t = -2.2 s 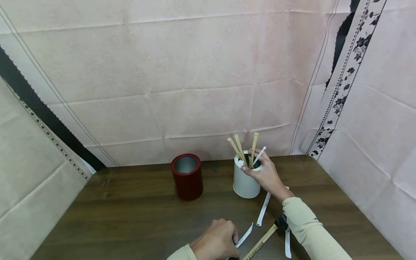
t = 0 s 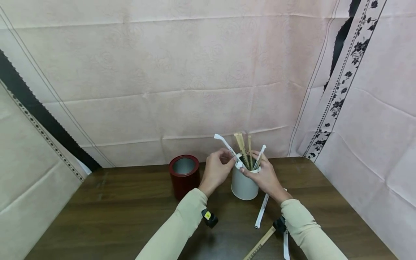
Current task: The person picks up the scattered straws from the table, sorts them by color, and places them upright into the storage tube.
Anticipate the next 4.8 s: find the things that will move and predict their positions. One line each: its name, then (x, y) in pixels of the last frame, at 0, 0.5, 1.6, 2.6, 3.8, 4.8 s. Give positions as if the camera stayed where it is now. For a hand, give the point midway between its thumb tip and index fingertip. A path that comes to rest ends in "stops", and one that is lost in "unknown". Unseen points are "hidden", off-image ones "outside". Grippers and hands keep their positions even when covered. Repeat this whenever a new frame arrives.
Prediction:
white wrapped straw: (230, 149) hidden hidden hidden (233, 160) (233, 160)
white wrapped straw with bent tip: (239, 165) (239, 165) (238, 167) (236, 165) (229, 156) (229, 156)
left hand: (233, 157) (232, 146) (244, 162) (238, 165) (184, 160) (186, 164)
right hand: (242, 162) (242, 161) (245, 163) (242, 165) (250, 165) (259, 151)

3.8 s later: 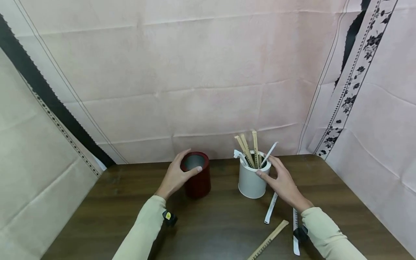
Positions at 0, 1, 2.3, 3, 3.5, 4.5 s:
white wrapped straw: (243, 159) (243, 159) (243, 159) (243, 159) (243, 159) (247, 131)
white wrapped straw: (268, 155) (269, 152) (209, 126) (179, 165) stops
right hand: (259, 162) (269, 149) (206, 106) (185, 150) (233, 149) (236, 116)

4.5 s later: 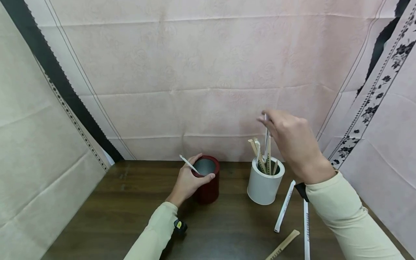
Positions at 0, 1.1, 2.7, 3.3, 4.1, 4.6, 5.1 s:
white wrapped straw: (266, 136) (217, 153) stops
left hand: (207, 163) (207, 164) (207, 164) (207, 164) (196, 156) (262, 224) (266, 258)
right hand: (258, 121) (236, 140) unknown

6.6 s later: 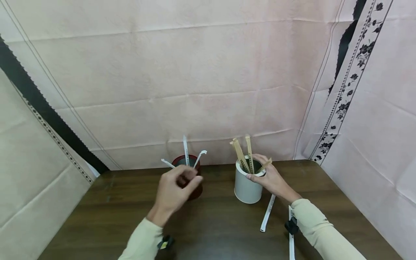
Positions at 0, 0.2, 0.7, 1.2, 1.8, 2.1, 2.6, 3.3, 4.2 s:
white wrapped straw: (291, 231) (291, 231) (291, 231) (291, 226) (270, 201) (214, 143) (181, 165) (184, 174) (184, 174)
dark red storage tube: (188, 177) (188, 177) (189, 178) (190, 187) (191, 189) (194, 188) stops
left hand: (198, 176) (177, 177) (191, 161) (193, 171) (194, 173) (198, 172) stops
right hand: (247, 166) (247, 165) (251, 160) (293, 217) (267, 192) (210, 149) (184, 169) (267, 194) unknown

